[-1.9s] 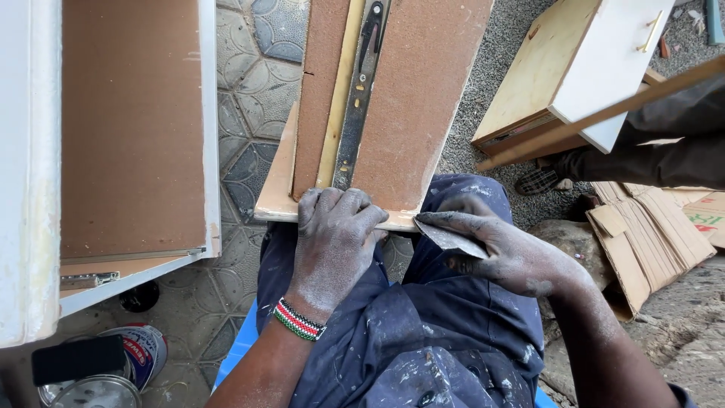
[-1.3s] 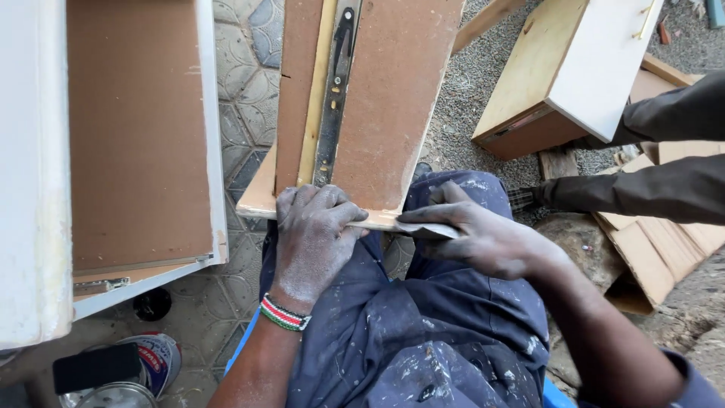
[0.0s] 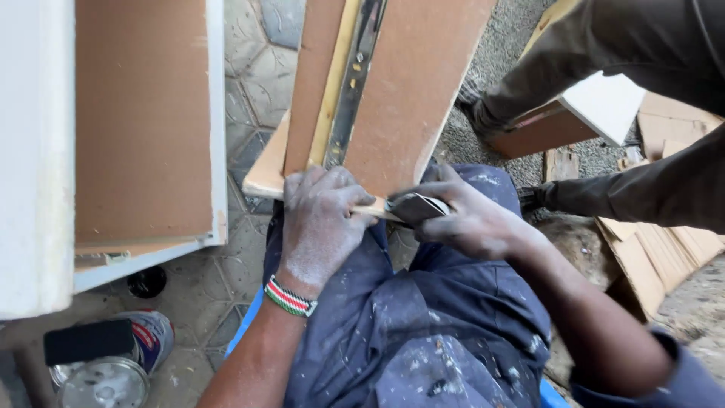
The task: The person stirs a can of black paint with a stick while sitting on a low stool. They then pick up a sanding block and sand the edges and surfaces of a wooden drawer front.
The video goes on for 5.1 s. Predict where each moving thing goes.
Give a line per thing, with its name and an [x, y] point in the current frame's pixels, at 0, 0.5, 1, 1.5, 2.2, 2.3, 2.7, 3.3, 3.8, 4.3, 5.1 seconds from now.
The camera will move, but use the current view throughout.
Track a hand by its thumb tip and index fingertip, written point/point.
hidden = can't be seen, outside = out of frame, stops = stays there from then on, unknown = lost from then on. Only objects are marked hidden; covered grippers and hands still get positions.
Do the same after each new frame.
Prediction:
wooden drawer with metal slide rail: [376, 93] [379, 76] [382, 70] [379, 76] [393, 57] [389, 62] [378, 93] [385, 80] [384, 66] [387, 37] [387, 44]
folded dark sandpaper: [417, 207] [410, 206] [411, 208] [420, 202] [412, 212] [410, 219] [392, 226] [378, 216] [403, 223] [439, 205] [452, 198]
left hand: [376, 218]/[372, 203] [376, 214]/[372, 199] [376, 215]/[374, 202] [376, 213]/[371, 199] [378, 211]/[378, 198] [379, 205]/[378, 196] [370, 196]/[371, 183] [369, 190]/[368, 178] [390, 209]/[371, 174] [391, 213]/[387, 197] [406, 217]/[409, 195]
right hand: [434, 237]/[424, 219] [413, 234]/[399, 213] [415, 236]/[396, 211] [426, 229]/[412, 215] [413, 239]/[390, 204] [414, 249]/[391, 199] [406, 247]/[372, 203] [389, 238]/[363, 205] [424, 236]/[401, 211] [422, 224]/[423, 180] [442, 199]/[445, 195]

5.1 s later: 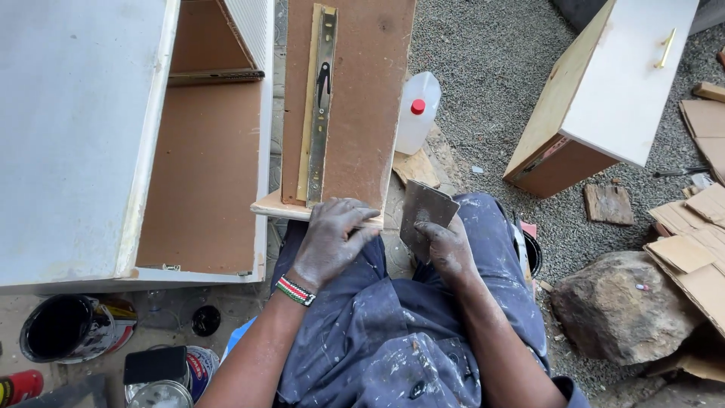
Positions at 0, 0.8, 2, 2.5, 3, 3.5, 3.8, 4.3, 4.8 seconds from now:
wooden drawer with metal slide rail: [343, 104] [342, 146] [350, 120] [348, 111] [345, 127] [351, 124] [354, 124] [355, 104] [352, 99]
folded dark sandpaper: [426, 218] [420, 212] [410, 168] [390, 186] [393, 186] [394, 182] [401, 193] [370, 188] [420, 174]
left hand: [379, 231]/[380, 213] [385, 231]/[382, 216] [384, 234]/[369, 218] [385, 234]/[367, 221] [388, 234]/[367, 220] [334, 146]/[272, 143] [337, 147]/[278, 146] [340, 150]/[278, 147] [347, 158]/[278, 146]
right hand: [417, 218]/[420, 215] [412, 197]/[426, 195] [391, 187]/[422, 154] [370, 212]/[404, 172] [376, 211]/[411, 172] [382, 209]/[411, 169] [387, 214]/[418, 182] [359, 203]/[382, 171] [402, 192]/[438, 139]

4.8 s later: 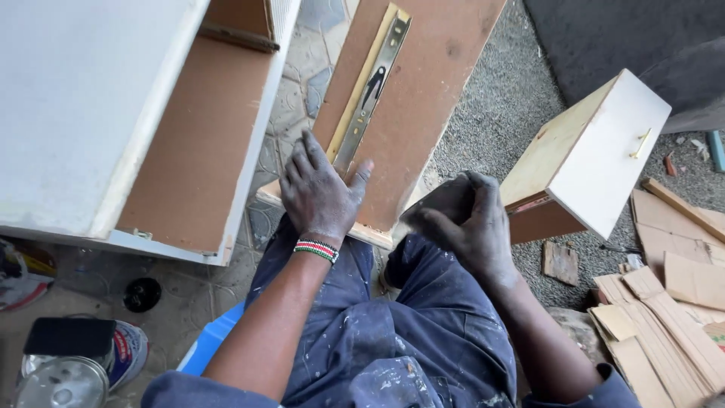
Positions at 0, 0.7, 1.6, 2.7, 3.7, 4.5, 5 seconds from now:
wooden drawer with metal slide rail: [397, 108] [396, 117] [395, 114] [399, 101] [391, 129] [386, 142] [382, 150]
folded dark sandpaper: [444, 202] [411, 194] [402, 199] [413, 186] [403, 202] [405, 201] [394, 199]
left hand: [372, 165]/[305, 132] [372, 150]/[299, 131] [370, 151]/[300, 134] [369, 152]/[299, 133] [366, 148]/[301, 134] [368, 153]/[304, 137] [368, 151]/[307, 147]
right hand: [423, 215]/[470, 173] [387, 216]/[420, 152] [379, 231]/[390, 187] [395, 219]/[400, 175] [379, 221]/[381, 205] [384, 234]/[386, 200] [369, 225]/[378, 195]

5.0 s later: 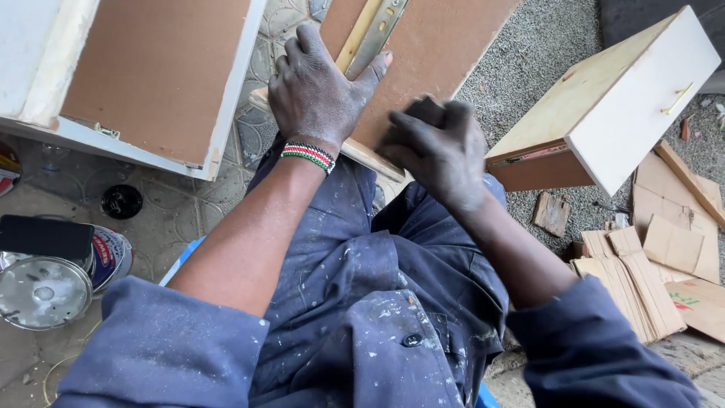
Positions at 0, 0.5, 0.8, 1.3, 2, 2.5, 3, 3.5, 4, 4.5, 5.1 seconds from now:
wooden drawer with metal slide rail: [410, 57] [407, 64] [411, 58] [418, 38] [419, 24] [414, 32] [408, 37] [404, 48] [407, 49] [406, 51] [421, 23]
folded dark sandpaper: [415, 122] [464, 76] [460, 91] [435, 111] [433, 115] [497, 46] [491, 55] [485, 64] [415, 134] [449, 99] [409, 123]
left hand: [392, 56]/[316, 41] [389, 56]/[316, 42] [391, 56]/[318, 48] [396, 65]/[318, 52] [408, 70]/[335, 11] [395, 62]/[342, 7] [388, 55]/[346, 3] [378, 58]/[346, 2] stops
right hand: [381, 150]/[396, 114] [423, 112]/[451, 65] [421, 125]/[444, 81] [400, 138]/[411, 111] [409, 141]/[434, 88] [455, 66]/[538, 3] unknown

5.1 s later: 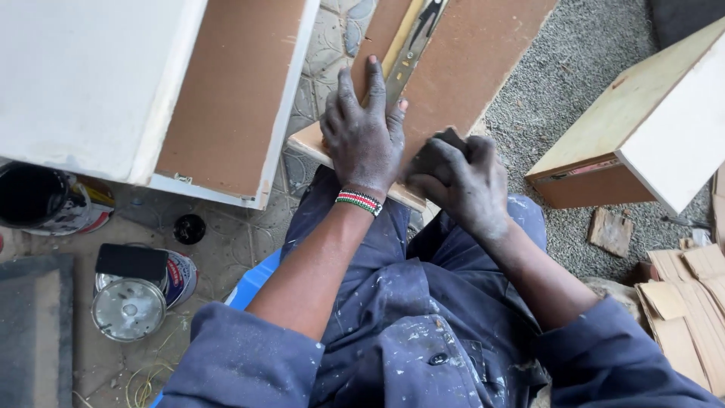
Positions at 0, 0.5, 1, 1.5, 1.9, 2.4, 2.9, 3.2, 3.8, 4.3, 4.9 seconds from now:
wooden drawer with metal slide rail: [442, 68] [453, 65] [461, 46] [435, 90] [425, 96] [426, 85] [408, 114] [408, 117] [423, 93] [437, 68] [429, 73]
folded dark sandpaper: [436, 156] [451, 164] [444, 151] [448, 155] [505, 182] [485, 192] [485, 202] [484, 201] [413, 208] [363, 194] [399, 217]
left hand: [404, 98]/[372, 56] [407, 97]/[373, 55] [404, 94]/[374, 55] [406, 99]/[373, 52] [408, 97]/[375, 53] [422, 205]/[408, 182] [427, 211]/[439, 209] [406, 211]/[412, 197] [321, 153]/[309, 118] [324, 157]/[312, 126] [339, 169]/[319, 128]
right hand: [415, 184]/[432, 143] [427, 187]/[448, 146] [420, 173]/[437, 143] [427, 181]/[446, 145] [512, 179]/[558, 166] [477, 182]/[493, 176] [472, 191]/[486, 184] [471, 194]/[482, 189] [419, 220]/[417, 178] [360, 197]/[366, 167] [404, 239]/[394, 189]

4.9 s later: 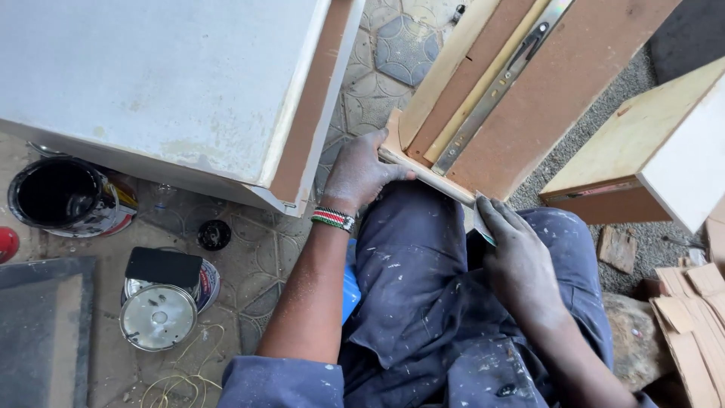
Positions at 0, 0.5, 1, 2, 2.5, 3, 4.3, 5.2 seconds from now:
wooden drawer with metal slide rail: [521, 91] [517, 101] [517, 107] [497, 134] [495, 139] [480, 144] [497, 128] [491, 127]
folded dark sandpaper: [480, 224] [453, 214] [506, 221] [458, 206] [493, 212] [520, 212] [533, 217] [531, 219]
left hand: [421, 176]/[396, 137] [403, 164]/[391, 129] [417, 168]/[393, 134] [438, 153]/[452, 125] [447, 155]/[455, 127] [498, 221]/[490, 208] [498, 212]/[508, 208] [493, 219]/[494, 205]
right hand: [485, 245]/[475, 197] [470, 220]/[452, 183] [505, 239]/[490, 205] [483, 225]/[463, 186] [512, 235]/[487, 196] [519, 203]/[511, 205] [533, 205]/[529, 209] [540, 202]/[529, 204]

